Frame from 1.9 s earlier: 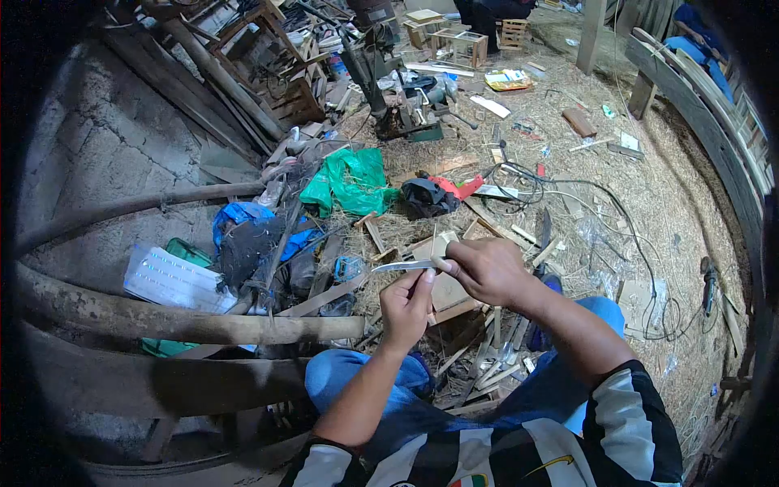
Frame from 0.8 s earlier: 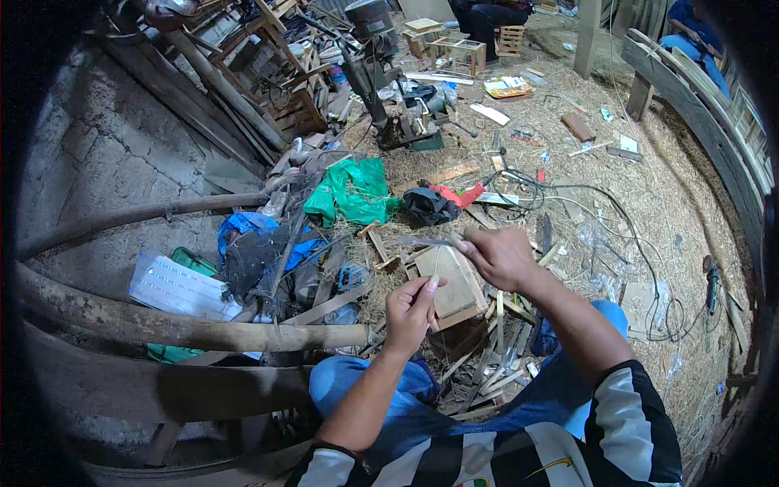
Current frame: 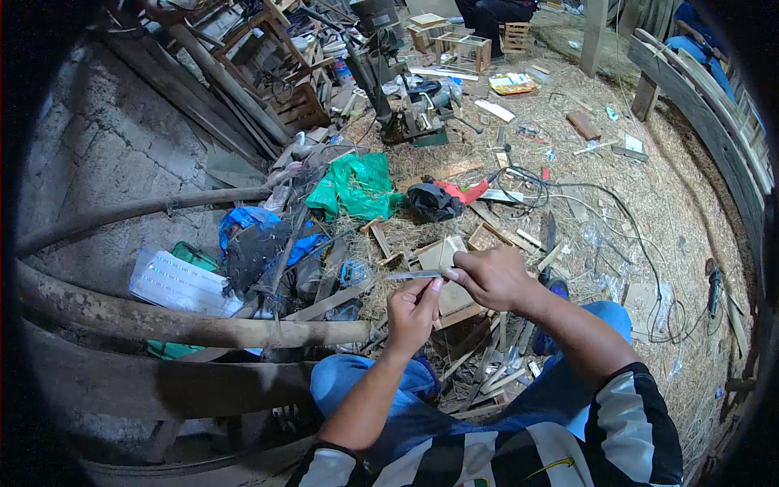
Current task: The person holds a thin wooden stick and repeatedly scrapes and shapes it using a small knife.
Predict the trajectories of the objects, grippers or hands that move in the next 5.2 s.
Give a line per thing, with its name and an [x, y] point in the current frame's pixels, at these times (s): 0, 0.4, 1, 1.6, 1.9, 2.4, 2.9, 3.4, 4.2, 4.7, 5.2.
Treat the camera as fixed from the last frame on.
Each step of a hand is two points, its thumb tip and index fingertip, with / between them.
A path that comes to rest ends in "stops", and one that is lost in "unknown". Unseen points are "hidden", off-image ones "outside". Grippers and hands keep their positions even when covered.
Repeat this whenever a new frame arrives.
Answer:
small knife: [433, 273] [466, 209] [466, 211] [441, 257] [447, 241] [465, 209] [445, 251] [430, 270] [464, 224] [433, 266] [463, 208]
left hand: [436, 280]/[443, 278] [444, 288]/[453, 285] [437, 287]/[445, 286] [436, 284]/[443, 281] [428, 278]/[437, 277] [420, 280]/[433, 284] [432, 283]/[443, 284] [433, 283]/[446, 286] [434, 286]/[445, 289] [437, 286]/[446, 286] [429, 285]/[442, 287]
right hand: [452, 275]/[468, 270] [486, 218]/[500, 223] [482, 219]/[496, 224] [462, 257]/[476, 255] [464, 246]/[478, 244] [483, 215]/[495, 221] [458, 257]/[471, 254] [450, 274]/[464, 270] [475, 229]/[489, 233] [451, 272]/[466, 267] [480, 217]/[487, 228]

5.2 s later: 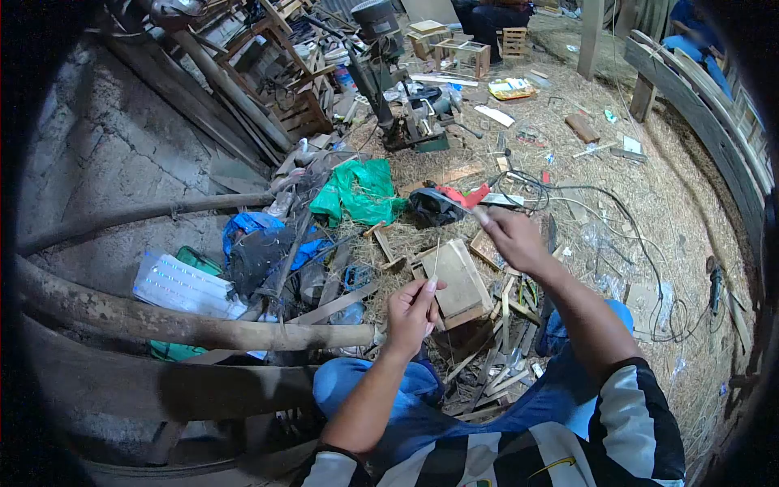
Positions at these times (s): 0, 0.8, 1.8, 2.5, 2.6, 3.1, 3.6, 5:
small knife: [464, 208] [478, 212] [447, 236] [431, 280] [436, 271] [438, 269] [435, 276] [456, 226]
thin wooden stick: [435, 275] [438, 252] [438, 276] [436, 278] stops
left hand: [433, 282]/[445, 285] [419, 271]/[431, 275] [437, 284]/[447, 285] [434, 292]/[446, 289] [433, 291]/[445, 286] [430, 287]/[441, 279] [431, 287]/[439, 282] [432, 289]/[437, 284]
right hand: [480, 216]/[487, 227] [464, 230]/[477, 242] [464, 246]/[473, 242] [454, 284]/[464, 273] [457, 274]/[469, 266] [457, 271]/[470, 262] [457, 275]/[469, 266] [475, 238]/[484, 234]

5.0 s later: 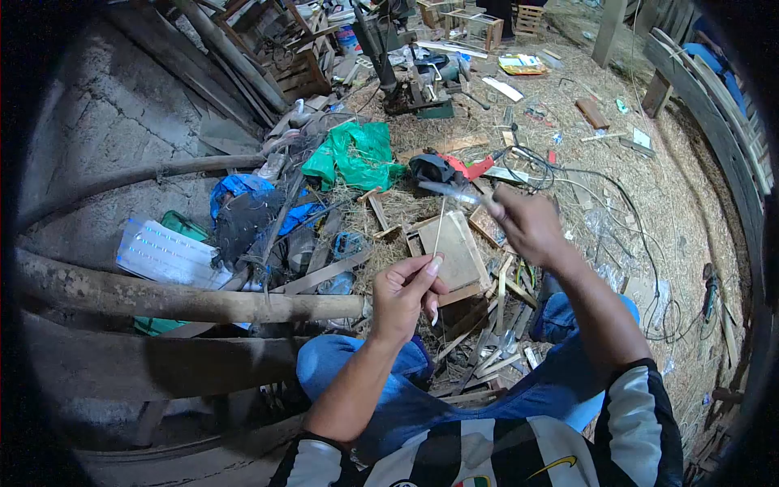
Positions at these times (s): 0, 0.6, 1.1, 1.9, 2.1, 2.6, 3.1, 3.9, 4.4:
small knife: [467, 196] [449, 236] [436, 256] [434, 257] [453, 229] [435, 254] [471, 176] [444, 257] [468, 205]
right hand: [488, 211]/[497, 208] [469, 241]/[479, 236] [462, 261]/[475, 252] [457, 261]/[470, 255] [471, 235]/[481, 231] [455, 259]/[470, 253] [486, 199]/[492, 204] [466, 260]/[480, 256] [488, 213]/[496, 210]

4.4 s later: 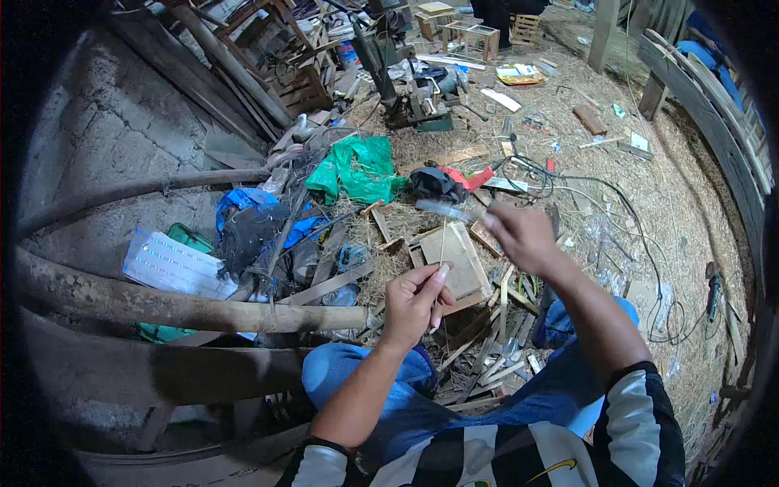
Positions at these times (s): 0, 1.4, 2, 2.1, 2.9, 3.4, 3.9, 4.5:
small knife: [464, 214] [450, 214] [457, 227] [459, 224] [443, 263] [440, 267] [444, 261] [446, 252]
thin wooden stick: [442, 264] [458, 270] [446, 268] [448, 269] [446, 272] [446, 272] [445, 270] [442, 267]
left hand: [445, 274]/[454, 270] [462, 285]/[470, 282] [448, 280]/[454, 269] stops
right hand: [483, 221]/[492, 219] [464, 229]/[476, 234] [477, 233]/[489, 231] [479, 230]/[491, 229] [463, 264]/[475, 258] [460, 267]/[475, 261] [463, 259]/[478, 254] [465, 257]/[475, 251]

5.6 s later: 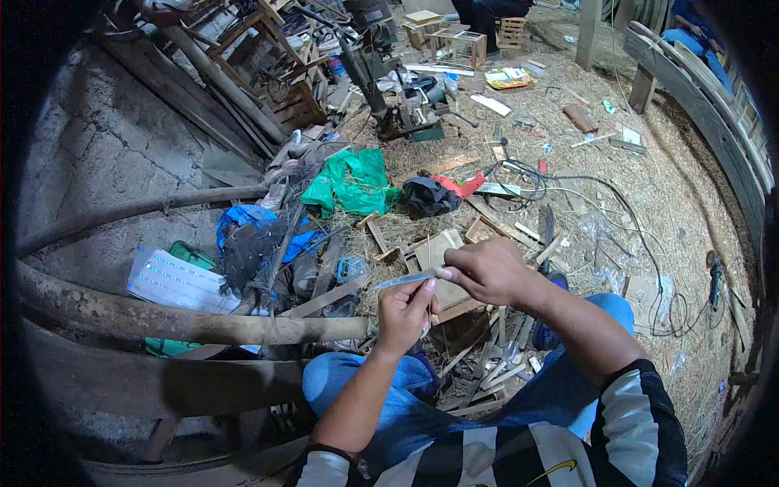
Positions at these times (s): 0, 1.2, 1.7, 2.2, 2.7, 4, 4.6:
small knife: [425, 275] [423, 273] [435, 243] [423, 267] [435, 250] [427, 267] [435, 248]
right hand: [445, 275]/[460, 267] [441, 270]/[456, 264] [452, 243]/[467, 242] [439, 270]/[452, 263] [451, 248]/[467, 248] [446, 267]/[459, 261] [451, 251]/[468, 248]

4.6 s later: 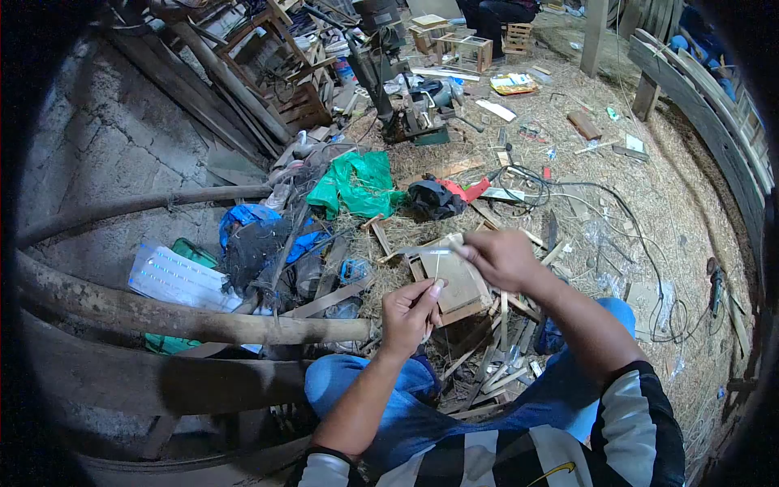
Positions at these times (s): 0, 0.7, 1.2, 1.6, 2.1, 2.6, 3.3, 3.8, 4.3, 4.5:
small knife: [444, 250] [459, 217] [441, 262] [440, 266] [444, 250] [450, 229] [453, 225] [456, 221] [457, 221] [431, 269]
right hand: [460, 254]/[476, 251] [473, 224]/[489, 226] [457, 264]/[471, 261] [455, 270]/[470, 263] [460, 255]/[475, 252] [467, 237]/[483, 237] [469, 231]/[483, 233] [473, 226]/[492, 234] [474, 228]/[489, 234] [456, 271]/[470, 265]

